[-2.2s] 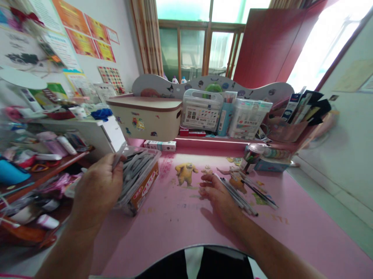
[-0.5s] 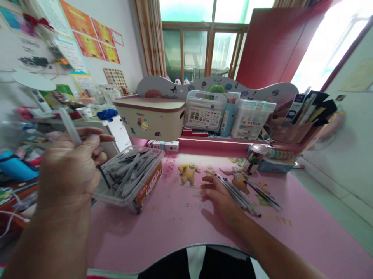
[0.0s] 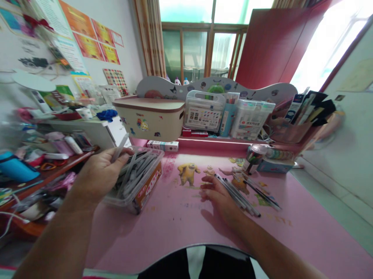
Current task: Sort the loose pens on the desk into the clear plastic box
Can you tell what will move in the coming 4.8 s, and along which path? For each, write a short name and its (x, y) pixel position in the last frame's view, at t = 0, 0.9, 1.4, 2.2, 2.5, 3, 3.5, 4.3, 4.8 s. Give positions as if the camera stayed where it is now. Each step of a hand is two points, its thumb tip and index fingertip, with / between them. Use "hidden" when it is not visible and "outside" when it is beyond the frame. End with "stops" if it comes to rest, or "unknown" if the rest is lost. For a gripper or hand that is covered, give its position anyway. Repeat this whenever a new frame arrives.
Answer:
translucent grey pen: hidden hidden hidden hidden hidden hidden (222, 199) (189, 205) (196, 180)
right hand: (206, 193)/(203, 181) (206, 193)/(204, 181) (206, 194)/(203, 182) (229, 178)/(225, 179) (241, 190)/(238, 193) (241, 192)/(240, 191) (216, 185)/(212, 184) (206, 193)/(196, 179) (205, 187)/(200, 193)

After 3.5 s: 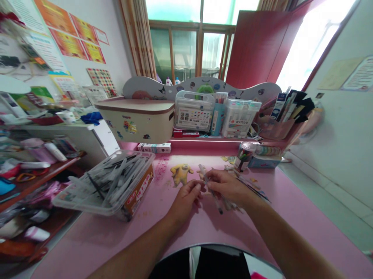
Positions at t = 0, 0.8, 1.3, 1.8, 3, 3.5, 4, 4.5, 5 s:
translucent grey pen: (214, 198) (183, 206) (189, 181) (189, 183) (183, 183) (184, 178) stops
left hand: (204, 186)/(205, 186) (200, 185)/(199, 179) (198, 183)/(197, 180) (196, 181)/(194, 185) (191, 186)/(194, 180) (189, 177)/(191, 177) stops
right hand: (208, 184)/(204, 184) (199, 193)/(188, 180) (198, 187)/(194, 193) (194, 189)/(192, 198) (203, 177)/(207, 190) (199, 183)/(204, 184) (200, 182)/(204, 185) (199, 183)/(202, 184) (200, 181)/(202, 189)

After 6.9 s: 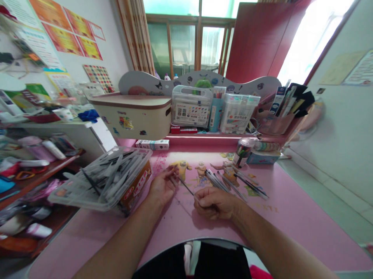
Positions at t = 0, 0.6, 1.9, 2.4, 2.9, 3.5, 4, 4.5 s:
translucent grey pen: (172, 177) (186, 190) (190, 189) (182, 174) (112, 136) (125, 147) hidden hidden
left hand: (174, 174)/(173, 167) (186, 177)/(188, 177) (197, 187)/(197, 181) (194, 180)/(194, 173) (113, 151)/(115, 143) (119, 153)/(126, 152) (115, 154)/(116, 152) (123, 143)/(126, 143)
right hand: (201, 207)/(206, 206) (198, 193)/(200, 188) (207, 178)/(207, 163) (205, 183)/(200, 172) (205, 184)/(199, 173) stops

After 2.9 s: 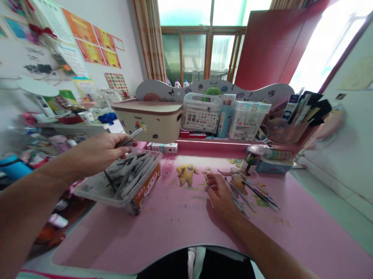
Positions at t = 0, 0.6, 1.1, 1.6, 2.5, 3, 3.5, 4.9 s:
translucent grey pen: (129, 139) (139, 149) hidden hidden hidden hidden hidden hidden
left hand: (129, 153)/(131, 145) (133, 154)/(138, 154) (129, 155)/(130, 153) (138, 146)/(140, 145) (203, 180)/(203, 180) (202, 178)/(201, 176) (195, 176)/(197, 183) (191, 171)/(193, 179)
right hand: (212, 190)/(206, 178) (212, 191)/(205, 179) (211, 192)/(204, 180) (210, 190)/(204, 180) (242, 195)/(241, 196) (202, 187)/(201, 189) (195, 187)/(199, 194) (198, 186)/(195, 185)

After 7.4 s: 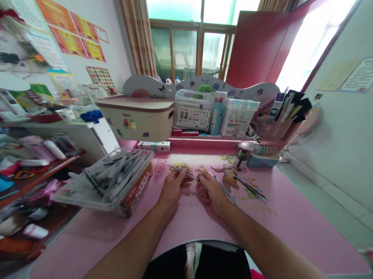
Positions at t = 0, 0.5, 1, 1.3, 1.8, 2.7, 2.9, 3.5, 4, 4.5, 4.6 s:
translucent grey pen: (181, 173) (180, 172) (180, 172) (179, 172) (177, 169) (189, 178) (186, 184) (191, 186) (195, 191) (191, 188) (191, 188)
left hand: (187, 169)/(188, 172) (187, 169)/(188, 172) (187, 169)/(187, 172) (185, 168)/(186, 171) (182, 167)/(183, 172) (195, 179)/(195, 178) (189, 174)/(190, 177) (197, 185)/(198, 179) (200, 191)/(201, 180) (194, 181)/(197, 176) (193, 180)/(197, 176)
right hand: (198, 176)/(199, 181) (199, 174)/(197, 183) (198, 175)/(197, 186) (194, 180)/(198, 184) (197, 182)/(196, 183) (189, 191)/(195, 193) (192, 192)/(196, 190) (203, 177)/(203, 174) (200, 180)/(194, 179) (198, 186)/(195, 186) (199, 185)/(195, 184)

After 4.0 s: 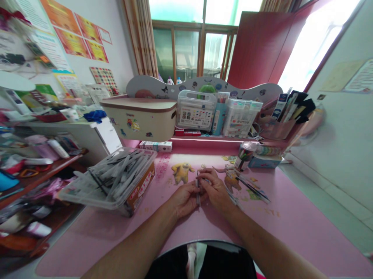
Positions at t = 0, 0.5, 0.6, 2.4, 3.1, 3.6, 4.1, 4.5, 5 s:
translucent grey pen: (198, 191) (193, 188) (193, 188) (120, 148) hidden hidden hidden hidden hidden
left hand: (202, 191)/(203, 180) (196, 181)/(199, 176) (196, 180)/(199, 176) (122, 155)/(124, 154) (113, 156)/(116, 155) (116, 159)/(118, 161) unknown
right hand: (202, 180)/(196, 179) (200, 186)/(197, 186) (201, 185)/(197, 184) (205, 186)/(199, 180) (204, 187)/(198, 181) (205, 187)/(198, 182) (204, 188)/(198, 186) (213, 176)/(208, 177) (227, 184)/(225, 187)

